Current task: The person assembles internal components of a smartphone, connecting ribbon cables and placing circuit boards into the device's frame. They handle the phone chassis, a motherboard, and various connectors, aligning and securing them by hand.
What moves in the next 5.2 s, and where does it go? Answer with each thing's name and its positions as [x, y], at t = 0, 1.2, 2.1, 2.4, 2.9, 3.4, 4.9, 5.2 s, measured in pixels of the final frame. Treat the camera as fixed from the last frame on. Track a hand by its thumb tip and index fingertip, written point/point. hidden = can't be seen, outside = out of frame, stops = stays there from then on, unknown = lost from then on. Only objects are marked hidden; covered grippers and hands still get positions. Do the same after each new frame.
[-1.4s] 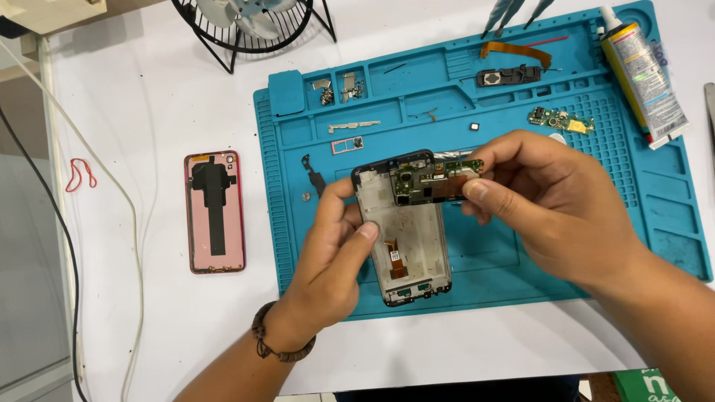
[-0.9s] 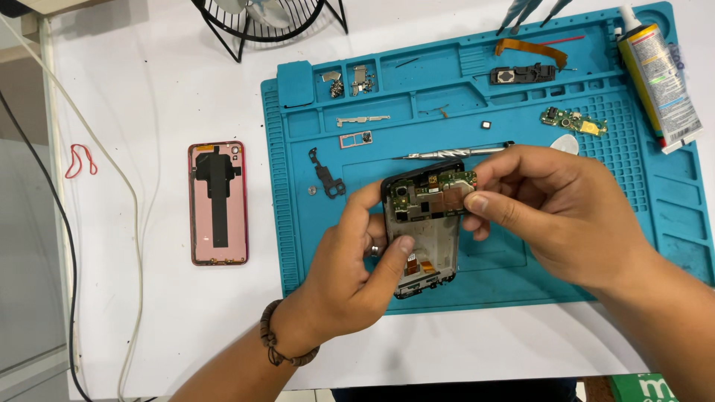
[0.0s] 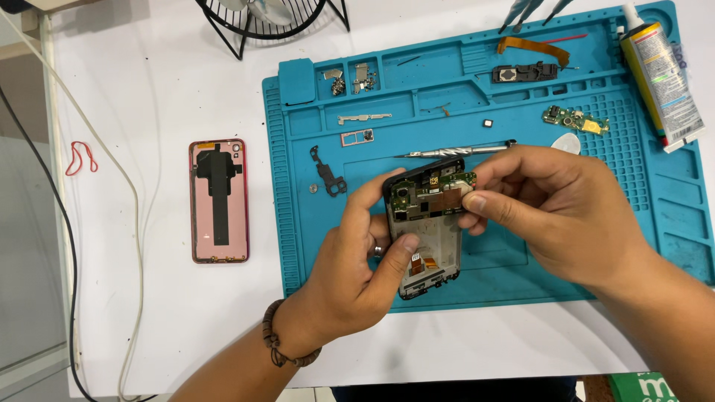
smartphone chassis frame: [425, 231] [425, 236] [427, 242] [428, 244] [429, 246] [429, 262] [412, 290] [414, 291]
phone motherboard: [433, 198] [433, 204] [432, 212] [433, 214] [434, 218] [430, 222] [404, 262] [404, 261]
left hand: [412, 239]/[398, 172] [408, 240]/[402, 186] [406, 243]/[405, 201] [409, 247]/[407, 205] [411, 251]/[411, 210] [408, 247]/[411, 212] [397, 253]/[391, 260] [395, 252]/[392, 260]
right hand: [473, 201]/[470, 192] [473, 205]/[472, 197] [466, 210]/[477, 200] [465, 213]/[477, 203] [463, 216]/[478, 206] [463, 218]/[463, 206] [428, 264]/[432, 257] [428, 263]/[432, 253]

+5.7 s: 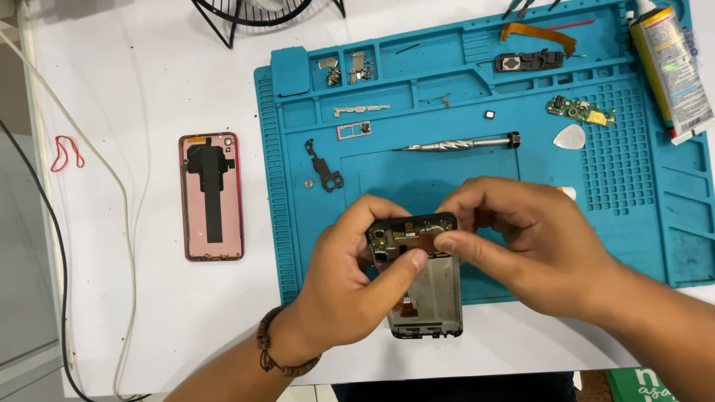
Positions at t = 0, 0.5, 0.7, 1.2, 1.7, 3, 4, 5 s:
smartphone chassis frame: [420, 277] [420, 270] [421, 269] [382, 237] [387, 244] [407, 244] [401, 245] [443, 245]
phone motherboard: [412, 240] [409, 236] [407, 235] [352, 199] [354, 199] [366, 207] [364, 212] [399, 226]
orange-handled screwdriver: [567, 193] [567, 193] [567, 193] [567, 193] [524, 194] [498, 122] stops
left hand: [421, 254]/[411, 225] [419, 249]/[405, 229] [416, 247]/[403, 227] [362, 207]/[345, 199] [360, 207]/[346, 197] [380, 215]/[375, 177] [380, 215]/[378, 204] [408, 231]/[418, 203]
right hand: [444, 239]/[447, 230] [448, 236]/[445, 227] [452, 230]/[434, 217] [517, 147]/[524, 142] [495, 198]/[499, 157] [504, 78]/[491, 52] [553, 1]/[534, 5] [468, 194]/[462, 191]

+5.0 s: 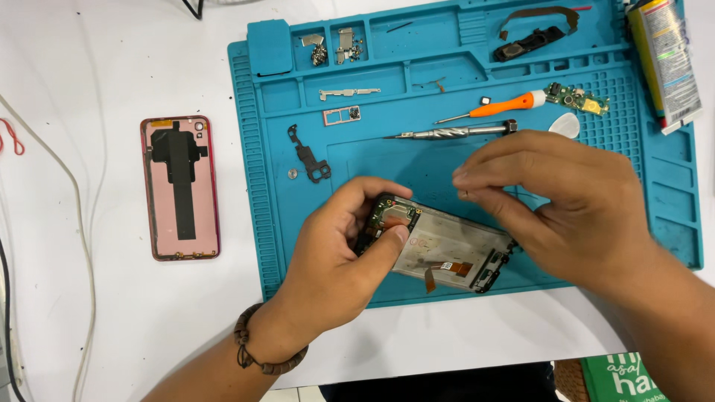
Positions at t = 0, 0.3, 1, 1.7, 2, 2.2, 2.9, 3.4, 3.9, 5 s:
smartphone chassis frame: [438, 243] [434, 241] [430, 236] [432, 240] [433, 239] [435, 238] [432, 241] [432, 231] [430, 226] [418, 224]
phone motherboard: [390, 223] [385, 222] [374, 224] [376, 228] [379, 229] [378, 229] [380, 233] [379, 224] [378, 224] [371, 230]
thin black antenna cable: [464, 194] [465, 196] [482, 169] [467, 182] [468, 179] [469, 179] [447, 203] [445, 200] [440, 198] [431, 213]
left hand: [400, 229]/[411, 198] [397, 227]/[401, 182] [382, 211]/[388, 167] [386, 204]/[393, 211] [384, 202]/[394, 213] [384, 201]/[394, 214] [392, 206]/[401, 216] [385, 214]/[396, 188] [386, 217]/[392, 195] [388, 222]/[403, 204]
right hand: [466, 189]/[460, 186] [464, 189]/[461, 186] [551, 171]/[574, 156] [532, 182]/[530, 125] [550, 178]/[526, 120] [547, 169]/[533, 112] [460, 187]/[462, 193] [462, 190]/[469, 194] [462, 193]/[468, 196] [456, 209]/[468, 215]

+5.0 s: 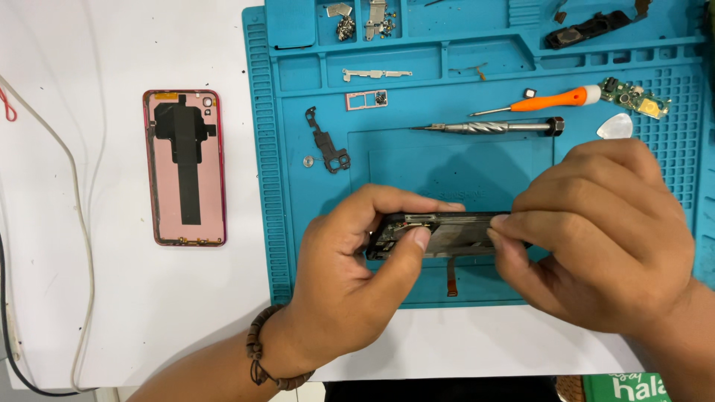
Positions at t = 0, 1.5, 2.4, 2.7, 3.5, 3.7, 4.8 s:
phone motherboard: [400, 238] [405, 248] [404, 250] [401, 251] [393, 243] [393, 240] [380, 231]
thin black antenna cable: [469, 222] [463, 239] [463, 241] [460, 242] [451, 233] [451, 231] [455, 221]
left hand: [421, 230]/[439, 210] [427, 245]/[443, 224] [427, 248]/[443, 226] [426, 248]/[440, 229] [419, 235]/[436, 217] [424, 234]/[436, 214] [419, 218]/[405, 210]
right hand: [496, 218]/[510, 226] [478, 239]/[498, 246] [476, 244]/[496, 247] [472, 247]/[492, 250] [469, 239]/[481, 238] [470, 236]/[480, 233] [480, 232]/[484, 219]

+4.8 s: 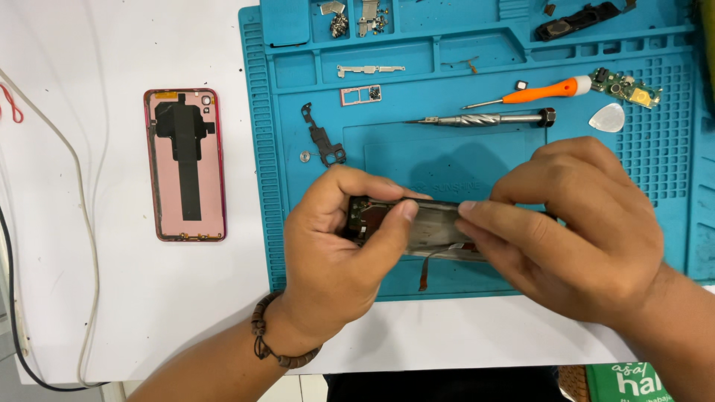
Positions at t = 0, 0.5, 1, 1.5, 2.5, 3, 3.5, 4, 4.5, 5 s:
smartphone chassis frame: [440, 229] [448, 215] [465, 234] [463, 249] [463, 260] [448, 278] [443, 284] [431, 222] [429, 302] [414, 310]
phone motherboard: [372, 220] [377, 231] [400, 270] [413, 292] [421, 308] [413, 324] [408, 330] [340, 178] [418, 219] [412, 227]
thin black antenna cable: [445, 208] [464, 184] [479, 202] [474, 218] [461, 226] [446, 239] [444, 243] [460, 188] [479, 312] [464, 324]
left hand: [410, 206]/[396, 199] [409, 202]/[382, 198] [429, 220]/[440, 213] [441, 231]/[444, 243] [439, 239]/[434, 261] [433, 241]/[423, 270] [435, 242]/[421, 273] [359, 171]/[346, 152] [442, 235]/[422, 159] [434, 237]/[428, 192]
right hand: [469, 218]/[473, 206] [486, 192]/[497, 144] [485, 211]/[497, 147] [479, 231]/[484, 161] [486, 234]/[466, 187] [467, 255]/[448, 205] [464, 260]/[443, 211] [527, 305]/[510, 186] [561, 326]/[623, 344] [475, 270]/[529, 325]

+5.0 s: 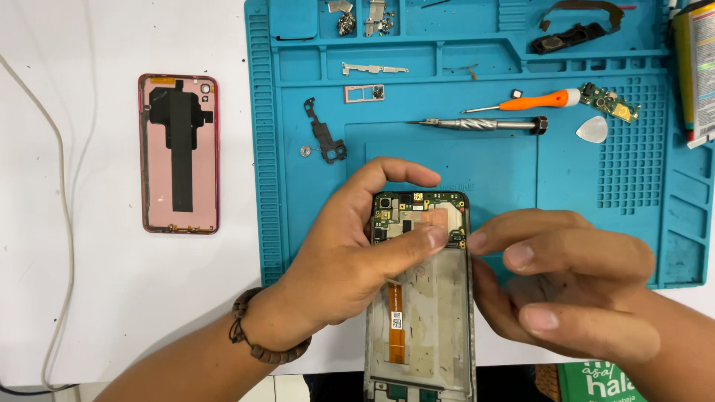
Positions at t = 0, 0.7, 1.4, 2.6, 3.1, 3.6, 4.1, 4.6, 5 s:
smartphone chassis frame: [420, 301] [417, 299] [414, 297] [411, 295] [409, 294] [406, 287] [403, 280] [397, 264] [391, 255]
phone motherboard: [419, 221] [416, 219] [412, 217] [409, 216] [406, 213] [402, 207] [395, 201] [387, 190] [378, 179]
thin black antenna cable: [469, 315] [463, 314] [462, 309] [457, 310] [456, 309] [453, 301] [449, 293] [442, 279] [437, 268]
left hand: [442, 230]/[435, 188] [440, 229]/[434, 192] [435, 224]/[430, 187] [433, 223]/[421, 182] [431, 219]/[419, 179] [422, 212]/[410, 170] [416, 206]/[403, 162] [406, 193]/[388, 150] [400, 183]/[380, 141]
right hand: [478, 264]/[539, 311] [468, 251]/[514, 309] [472, 248]/[515, 309] [482, 268]/[522, 344] [473, 276]/[524, 351] [470, 285]/[539, 368] [524, 384]/[496, 322] [524, 401]/[490, 331] outside/[486, 354]

